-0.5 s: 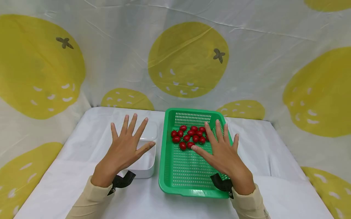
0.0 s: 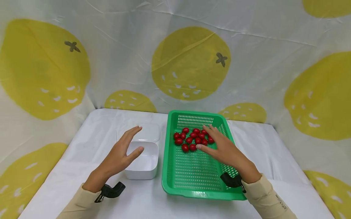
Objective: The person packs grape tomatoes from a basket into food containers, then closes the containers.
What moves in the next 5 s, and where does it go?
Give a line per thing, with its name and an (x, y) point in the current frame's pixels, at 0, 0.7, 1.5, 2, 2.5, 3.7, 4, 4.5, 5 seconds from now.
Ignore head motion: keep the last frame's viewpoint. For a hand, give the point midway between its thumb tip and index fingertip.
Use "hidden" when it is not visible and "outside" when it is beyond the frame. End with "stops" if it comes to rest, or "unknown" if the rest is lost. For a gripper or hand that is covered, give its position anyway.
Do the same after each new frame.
red grape tomato: (192, 147) (192, 147) (192, 147) (191, 149) (191, 150) (187, 145) (183, 143) (173, 141) (160, 142)
left hand: (145, 139) (137, 145) (134, 151) stops
right hand: (204, 136) (198, 140) (195, 146) (195, 150) (195, 150) (191, 146) (187, 143) (178, 140) (164, 143)

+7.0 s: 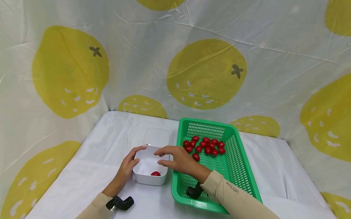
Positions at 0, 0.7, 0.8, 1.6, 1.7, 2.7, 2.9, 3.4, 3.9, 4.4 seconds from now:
right hand: (159, 159) (162, 157) (164, 156) (187, 147) (190, 146) (200, 154) (200, 156) stops

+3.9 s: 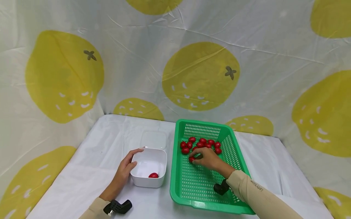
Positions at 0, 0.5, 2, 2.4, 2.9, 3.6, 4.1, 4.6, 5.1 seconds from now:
red grape tomato: (192, 159) (192, 157) (185, 148) (176, 147) (164, 150) (157, 154) (158, 160) (160, 171) (160, 171)
right hand: (195, 161) (195, 159) (189, 148) (181, 147) (168, 150) (161, 154) (161, 155) (162, 155) (163, 153)

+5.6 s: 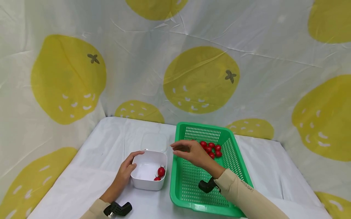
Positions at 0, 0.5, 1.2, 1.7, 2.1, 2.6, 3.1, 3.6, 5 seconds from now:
red grape tomato: (185, 154) (185, 154) (185, 154) (185, 154) (184, 157) (184, 159) (184, 159) (183, 156) (177, 145)
right hand: (176, 150) (182, 148) (188, 147) (188, 151) (187, 155) (186, 159) (186, 160) (185, 157) (180, 145)

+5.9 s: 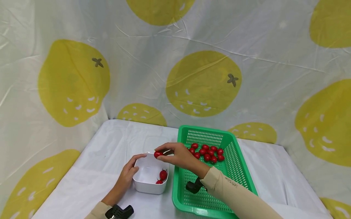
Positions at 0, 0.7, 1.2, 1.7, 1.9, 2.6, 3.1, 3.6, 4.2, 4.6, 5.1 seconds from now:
red grape tomato: (158, 155) (155, 159) (148, 170) stops
right hand: (160, 155) (156, 159) (157, 160) (157, 160) (157, 159) (157, 159) (158, 156) (175, 144) (185, 140) (187, 140) (187, 146)

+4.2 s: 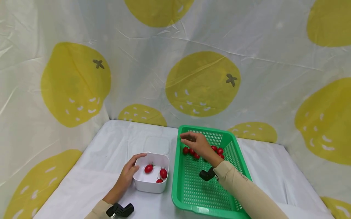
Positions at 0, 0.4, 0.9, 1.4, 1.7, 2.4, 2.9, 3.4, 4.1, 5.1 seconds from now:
red grape tomato: (185, 151) (185, 151) (185, 151) (185, 151) (186, 151) (186, 152) (185, 152) (185, 151) (185, 147) (184, 143)
right hand: (184, 140) (187, 140) (187, 145) (188, 149) (189, 150) (188, 153) (188, 154) (188, 154) (187, 149) (187, 145)

